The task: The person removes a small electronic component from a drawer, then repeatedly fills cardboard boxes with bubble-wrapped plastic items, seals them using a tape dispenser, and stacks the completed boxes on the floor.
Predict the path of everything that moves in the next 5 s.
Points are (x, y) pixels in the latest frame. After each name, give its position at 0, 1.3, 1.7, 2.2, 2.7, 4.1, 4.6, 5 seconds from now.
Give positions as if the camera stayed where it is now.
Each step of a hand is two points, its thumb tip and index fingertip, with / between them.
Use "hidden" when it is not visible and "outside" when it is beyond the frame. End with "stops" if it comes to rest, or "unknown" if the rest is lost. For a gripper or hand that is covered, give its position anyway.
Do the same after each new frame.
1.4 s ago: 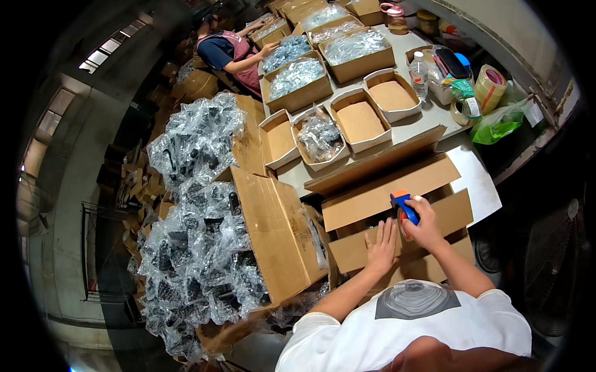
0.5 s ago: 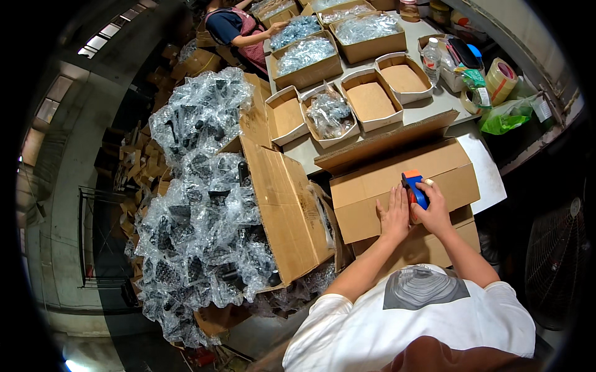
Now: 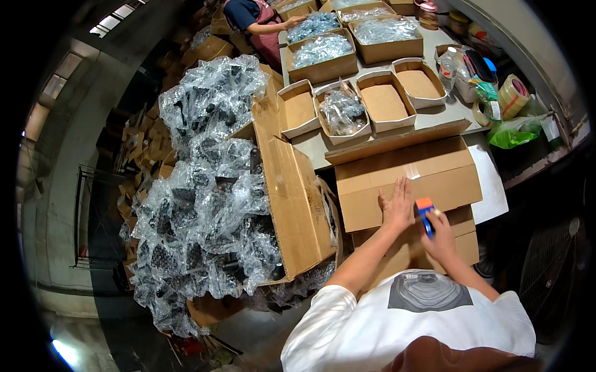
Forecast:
blue and orange tape dispenser: (426, 217) (439, 197) (439, 197) (439, 197) (439, 197) (439, 197) (439, 197) (432, 191)
brown cardboard box: (407, 184) (400, 197) (405, 208) (394, 209) (396, 206) (400, 197) (396, 199) (414, 190)
left hand: (410, 218)/(402, 180) (387, 224)/(376, 223) (383, 239)/(382, 235) (370, 241)/(372, 245) (382, 212)/(360, 215) (382, 204)/(383, 210) (380, 208)/(361, 209) (382, 208)/(377, 210)
right hand: (425, 233)/(427, 214) (394, 165)/(397, 158) (385, 183)/(394, 176) (355, 193)/(363, 189) (353, 194)/(356, 189) (351, 188)/(353, 181) (339, 192)/(349, 187) (423, 213)/(419, 196)

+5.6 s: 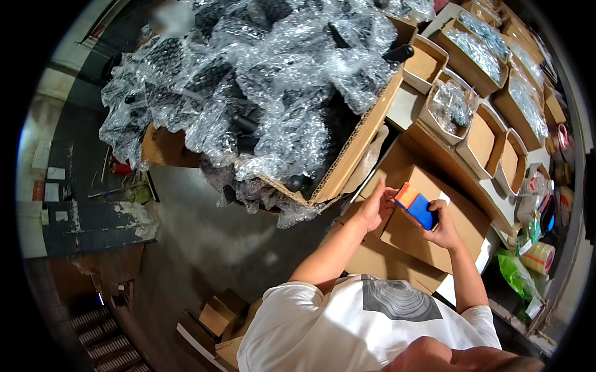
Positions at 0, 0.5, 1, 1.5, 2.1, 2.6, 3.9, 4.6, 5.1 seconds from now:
blue and orange tape dispenser: (416, 206) (408, 211) (421, 216) (423, 220) (419, 223) (424, 214) (430, 216) (464, 240) (469, 253)
brown cardboard box: (433, 219) (433, 218) (435, 217) (435, 217) (435, 217) (435, 217) (433, 221) (433, 226) (422, 238)
left hand: (382, 179)/(397, 193) (387, 187)/(398, 194) (402, 210)/(407, 214) (405, 228)/(408, 226) (403, 234)/(405, 231) (407, 214)/(407, 216) (382, 201)/(380, 193) (403, 197)/(393, 181) (419, 193)/(395, 189)
right hand: (422, 228)/(432, 210) (420, 230)/(418, 216) (426, 228)/(420, 237) (425, 232)/(421, 240) (426, 228)/(418, 236) (434, 227)/(427, 223) (442, 236)/(430, 212) (470, 259)/(462, 238) (440, 274)/(453, 277)

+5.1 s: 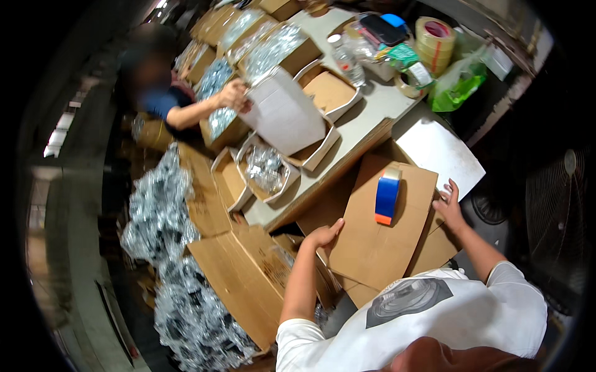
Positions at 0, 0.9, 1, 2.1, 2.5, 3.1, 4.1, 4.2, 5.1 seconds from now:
blue and orange tape dispenser: (387, 196) (387, 196) (387, 196) (386, 237) (416, 196) (402, 199) (416, 190) (416, 190) hidden
brown cardboard box: (382, 223) (374, 241) (376, 240) (377, 262) (377, 261) (368, 257) (378, 286) (378, 311) outside
left hand: (337, 217)/(334, 234) (362, 198)/(370, 199) (367, 196)/(371, 202) (378, 223)/(380, 224) (378, 224)/(381, 220) (415, 244)/(393, 235) (361, 311)/(350, 299) (367, 333)/(357, 320) outside
right hand: (430, 203)/(444, 178) (401, 228)/(411, 213) (394, 230)/(401, 215) (389, 231)/(390, 217) (417, 195)/(424, 183) (400, 200)/(413, 194) (401, 231)/(398, 229) (398, 261)/(394, 257) outside

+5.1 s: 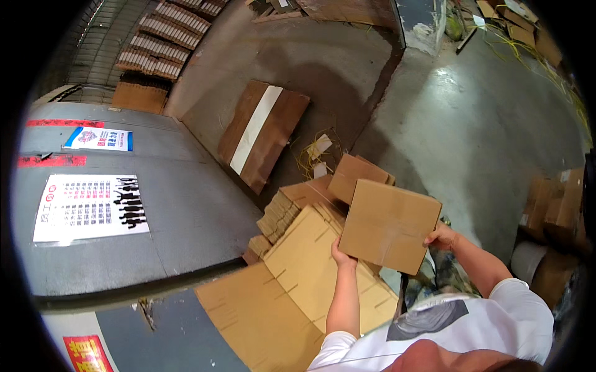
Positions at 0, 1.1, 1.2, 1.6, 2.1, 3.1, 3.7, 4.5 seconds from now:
brown cardboard box: (389, 226) (360, 189) (362, 187) (363, 188) (366, 200) (362, 194) (358, 175) hidden
left hand: (337, 237)/(346, 230) (321, 192)/(332, 189) (323, 192)/(333, 189) (326, 196)/(336, 193) (356, 217)/(365, 214) (358, 218)/(366, 212) (434, 274)/(434, 273) outside
right hand: (428, 240)/(420, 217) (390, 175)/(386, 176) (392, 177)/(389, 177) (394, 176)/(391, 180) (380, 171)/(385, 176) (389, 175)/(389, 182) (449, 190)/(455, 184) outside

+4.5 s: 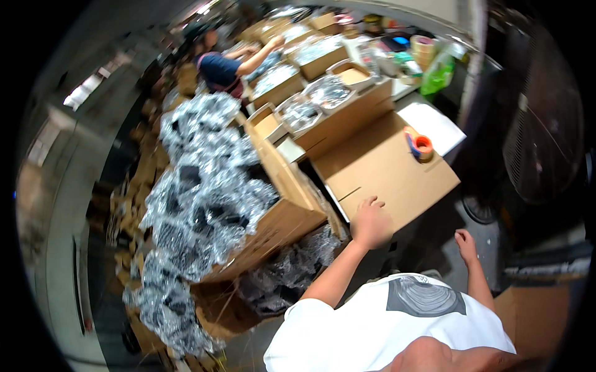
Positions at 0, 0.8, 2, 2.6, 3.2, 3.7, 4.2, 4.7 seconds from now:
bubble-wrapped black plastic part: hidden (259, 227) (372, 160) (366, 165) (368, 159) stops
bubble-wrapped black plastic part: hidden hidden hidden (356, 176) (346, 162) stops
bubble-wrapped black plastic part: hidden hidden hidden hidden (236, 195) (257, 239) (360, 183) (359, 182)
bubble-wrapped black plastic part: hidden hidden hidden hidden (192, 177) (190, 171) (199, 179) (355, 146)
left hand: (387, 217)/(384, 204) (262, 225)/(248, 224) (248, 153)/(241, 126) (380, 170)/(379, 168) (226, 188)/(213, 176) (233, 251)/(215, 252) (357, 173)/(351, 164) (384, 165)/(383, 159)
right hand: (456, 234)/(456, 233) (373, 169)/(370, 168) (380, 144)/(376, 140) (357, 151)/(346, 146) (225, 143)/(214, 143) (218, 161)/(210, 161) (202, 174)/(199, 164) (379, 142)/(376, 144)

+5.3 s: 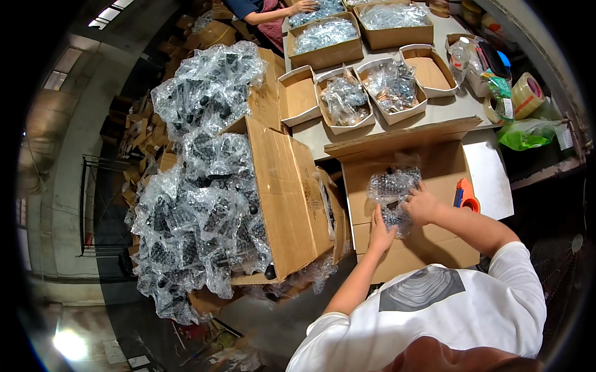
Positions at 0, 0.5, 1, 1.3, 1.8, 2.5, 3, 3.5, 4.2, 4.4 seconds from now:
blue and orange tape dispenser: (466, 198) (466, 198) (466, 198) (466, 198) (493, 188) (502, 184) stops
bubble-wrapped black plastic part: (394, 219) (395, 219) (403, 208) (400, 202) (406, 204) (409, 202) (396, 203) (395, 211) stops
bubble-wrapped black plastic part: (391, 188) (388, 188) (393, 181) (388, 173) (395, 172) (399, 169) (388, 177) stops
white cardboard tray: (392, 89) (392, 89) (392, 89) (392, 89) (392, 89) (408, 85) (413, 65) (474, 192) (437, 180) (448, 174)
clear bags of small hardware: (392, 85) (392, 85) (392, 85) (392, 85) (392, 85) (408, 78) (414, 58) (477, 190) (432, 185) (420, 184)
left hand: (394, 226)/(375, 204) (394, 233)/(378, 212) (399, 215)/(380, 182) (395, 204)/(392, 172) (419, 206)/(418, 177) (423, 205)/(423, 181) (426, 219)/(427, 199) (419, 275)/(431, 260) (408, 273)/(421, 254) (410, 265)/(422, 249)
right hand: (413, 213)/(409, 206) (393, 210)/(386, 204) (418, 182)/(423, 173) (423, 177)/(430, 169) (486, 192)/(488, 190) (426, 99)/(422, 101) (445, 103)/(432, 94) (486, 240)/(485, 218) (446, 214)/(456, 207) (455, 213)/(480, 204)

